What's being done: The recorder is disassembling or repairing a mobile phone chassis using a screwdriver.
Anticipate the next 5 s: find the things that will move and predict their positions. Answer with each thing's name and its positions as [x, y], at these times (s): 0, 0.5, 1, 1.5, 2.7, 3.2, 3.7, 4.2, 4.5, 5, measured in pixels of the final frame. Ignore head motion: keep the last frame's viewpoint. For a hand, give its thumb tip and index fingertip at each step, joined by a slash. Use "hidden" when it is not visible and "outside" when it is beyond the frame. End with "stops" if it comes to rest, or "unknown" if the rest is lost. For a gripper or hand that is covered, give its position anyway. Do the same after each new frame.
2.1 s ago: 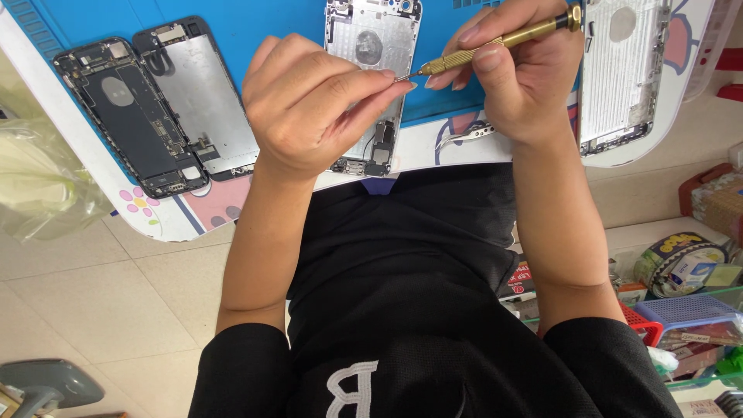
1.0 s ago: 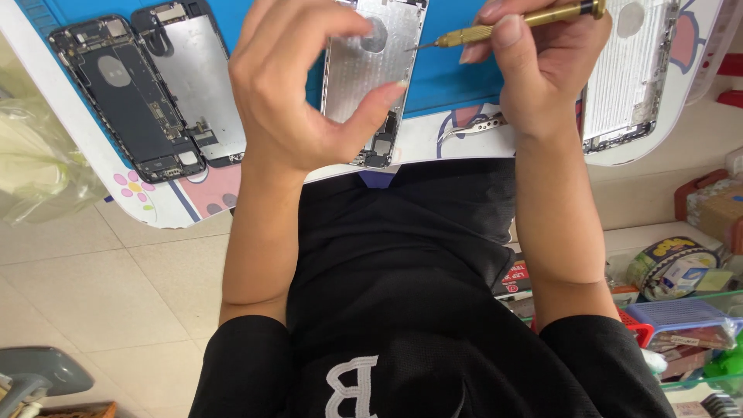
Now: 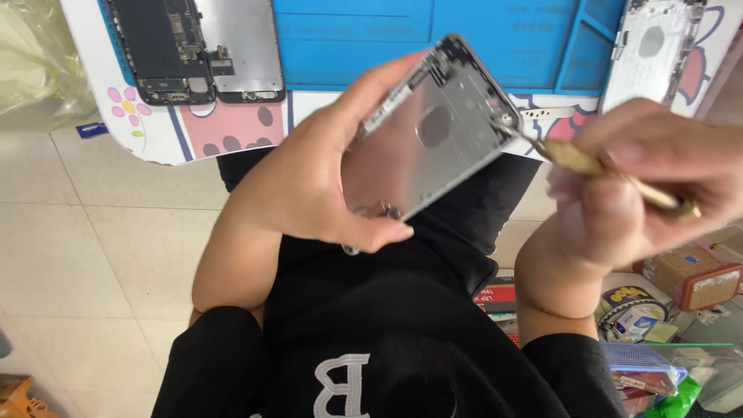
silver phone back housing: [416, 144] [400, 186] [387, 189] [364, 200] [368, 214] [382, 200] [400, 193] [412, 200] [421, 204] [422, 204]
gold precision screwdriver: [604, 174] [505, 234] [451, 235] [422, 259] [423, 254] [438, 238] [439, 225] [438, 224] [439, 219] [430, 208]
left hand: [401, 223]/[408, 54] [363, 199]/[400, 118] [319, 152]/[395, 138] [272, 194]/[394, 176] [260, 226]/[420, 190] [273, 204]/[428, 201] [277, 167]/[445, 169] [290, 155]/[433, 150] [304, 162]/[390, 141] [325, 159]/[376, 130]
right hand: [610, 171]/[629, 143] [479, 240]/[504, 206] [429, 237]/[435, 207] [393, 252]/[407, 239] [388, 262]/[400, 240] [414, 239]/[455, 217] [438, 234]/[439, 212] [448, 246]/[438, 211] [438, 257]/[439, 211] [421, 232]/[434, 188]

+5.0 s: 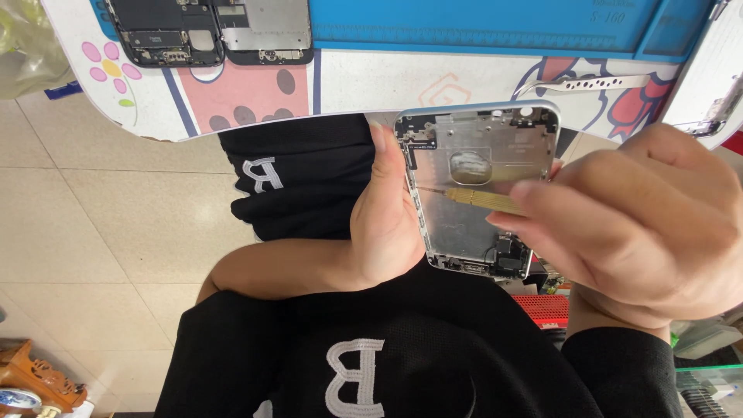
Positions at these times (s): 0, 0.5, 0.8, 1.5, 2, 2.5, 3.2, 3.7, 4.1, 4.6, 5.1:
silver phone back housing: [477, 189] [469, 183] [472, 188] [451, 172] [442, 49] outside outside stops
gold precision screwdriver: [517, 207] [502, 202] [504, 202] [503, 180] [626, 99] [609, 91] outside outside outside outside outside
left hand: [374, 135]/[431, 100] [366, 113]/[483, 111] [369, 115]/[478, 107] [369, 108]/[444, 92] [452, 33]/outside outside [480, 25]/outside [473, 30]/outside [479, 12]/outside [474, 2]/outside outside
right hand: [498, 232]/[530, 186] [495, 218]/[512, 197] [492, 224]/[519, 193] [478, 189]/[506, 167] [643, 123]/[638, 87] [601, 106]/[594, 87] outside outside outside outside outside

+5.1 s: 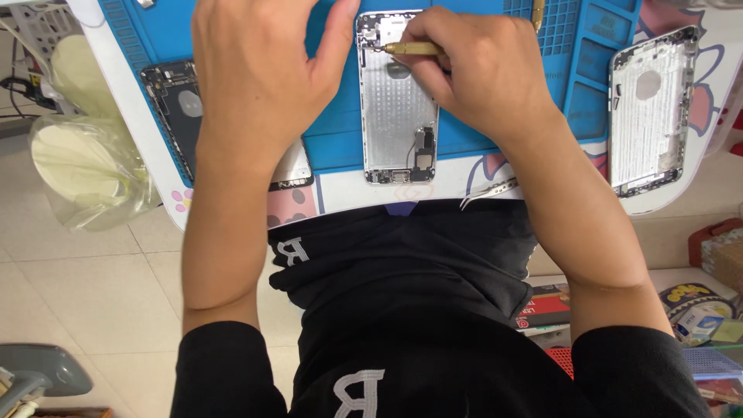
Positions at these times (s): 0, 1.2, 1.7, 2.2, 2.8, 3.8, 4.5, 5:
gold precision screwdriver: [425, 49] [417, 36] [421, 42] [448, 18] [457, 23] [449, 21] [450, 22] [466, 56]
small black flex cable: hidden hidden hidden hidden hidden hidden outside [420, 58]
left hand: [352, 3]/outside [349, 16]/outside [365, 15]/[364, 2] [365, 14]/outside [372, 18]/[362, 4] outside outside [414, 49]/[402, 34]
right hand: [410, 60]/[419, 50] [412, 32]/[419, 24] [427, 42]/[419, 34] [445, 27]/[453, 29] [442, 32]/[449, 38] [437, 28]/[434, 12] [435, 30]/[433, 7] [431, 73]/[429, 64]

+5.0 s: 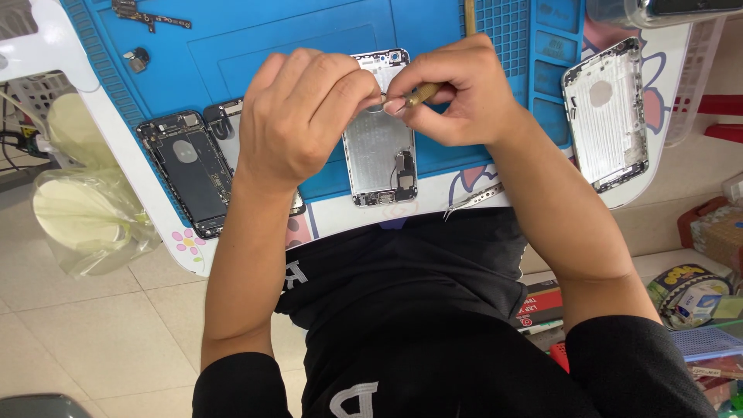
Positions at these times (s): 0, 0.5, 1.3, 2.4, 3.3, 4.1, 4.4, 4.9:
silver phone back housing: [378, 128] [378, 128] [378, 128] [378, 128] [378, 128] [378, 128] [353, 121] [359, 166]
gold precision screwdriver: [426, 92] [428, 76] [422, 79] [429, 73] [432, 76] [426, 66] [432, 46] [411, 140]
small black flex cable: [384, 99] [381, 87] [376, 92] [380, 101] [379, 100] [390, 81] [382, 110] [367, 163]
left hand: [377, 93]/[364, 83] [378, 92]/[361, 78] [362, 91]/[358, 88] [380, 125]/[380, 120] [370, 108]/[360, 108] [414, 156]/[316, 64] [398, 148]/[315, 56] [361, 186]/[313, 102]
right hand: [397, 109]/[395, 102] [397, 93]/[403, 91] [387, 98]/[391, 83] [396, 93]/[394, 88] [389, 95]/[393, 82] [395, 60]/[402, 61] [403, 41]/[413, 52] [373, 144]/[382, 141]

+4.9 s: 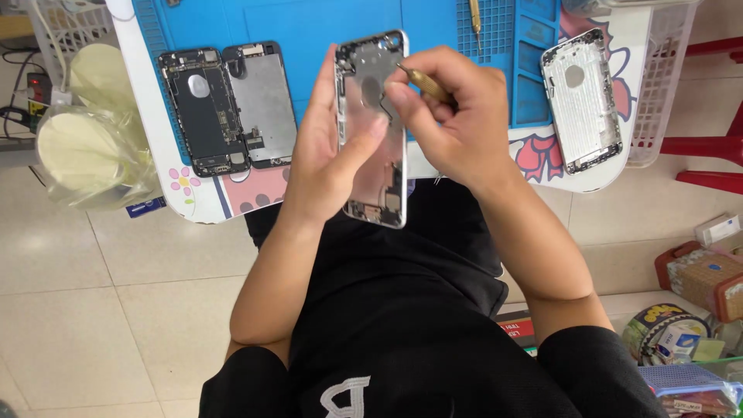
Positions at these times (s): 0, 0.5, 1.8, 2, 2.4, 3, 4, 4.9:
silver phone back housing: [371, 128] [389, 267] [403, 307] [399, 308] [403, 310] [394, 294] [397, 296] [399, 298]
gold precision screwdriver: [430, 86] [439, 226] [415, 204] [417, 209] [405, 210] [397, 273] [397, 270] [412, 270]
small black flex cable: [385, 107] [395, 239] [385, 227] [382, 227] [380, 230] [375, 226] hidden hidden
left hand: [378, 126]/[338, 50] [327, 192]/[391, 175] [333, 216]/[418, 215] [329, 218]/[414, 226] [334, 218]/[425, 228] [317, 215]/[394, 185] [321, 220]/[400, 203] [323, 224]/[402, 206]
right hand: [393, 88]/[402, 86] [403, 219]/[406, 210] [400, 206]/[383, 195] [402, 203]/[385, 196] [395, 211]/[375, 197] [395, 279]/[364, 228] [394, 281]/[367, 226] [411, 278]/[379, 227]

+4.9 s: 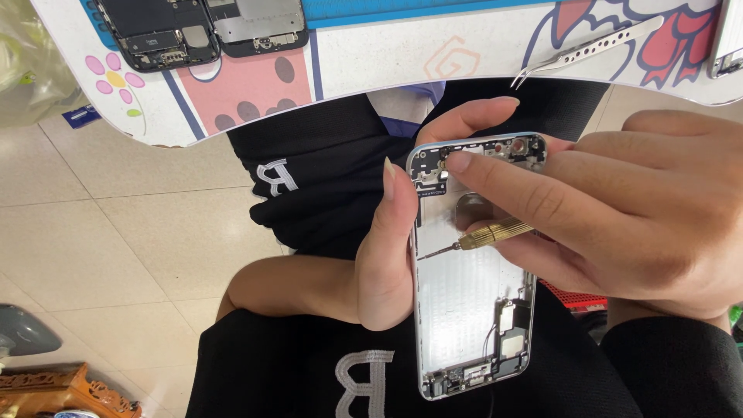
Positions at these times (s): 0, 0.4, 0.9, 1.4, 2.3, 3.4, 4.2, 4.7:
silver phone back housing: [475, 265] [476, 264] [477, 263] [475, 263] [481, 252] [467, 232] [474, 234] [447, 202]
gold precision screwdriver: [505, 230] [502, 224] [506, 227] [498, 232] [500, 233] [486, 221] [629, 79] hidden
small black flex cable: hidden hidden hidden hidden hidden hidden [467, 134] [437, 117]
left hand: [378, 159]/[497, 122] [382, 160]/[497, 124] [389, 156]/[497, 131] [388, 158]/[499, 128] [436, 183]/[510, 135] [439, 158]/[512, 131] [443, 119]/[514, 97] [419, 100]/[479, 65]
right hand: [491, 234]/[459, 159] [490, 234]/[457, 159] [491, 226]/[460, 153] [498, 240]/[459, 174] [499, 231]/[458, 176] [484, 237]/[457, 166] [577, 137]/[590, 80] [603, 16]/outside

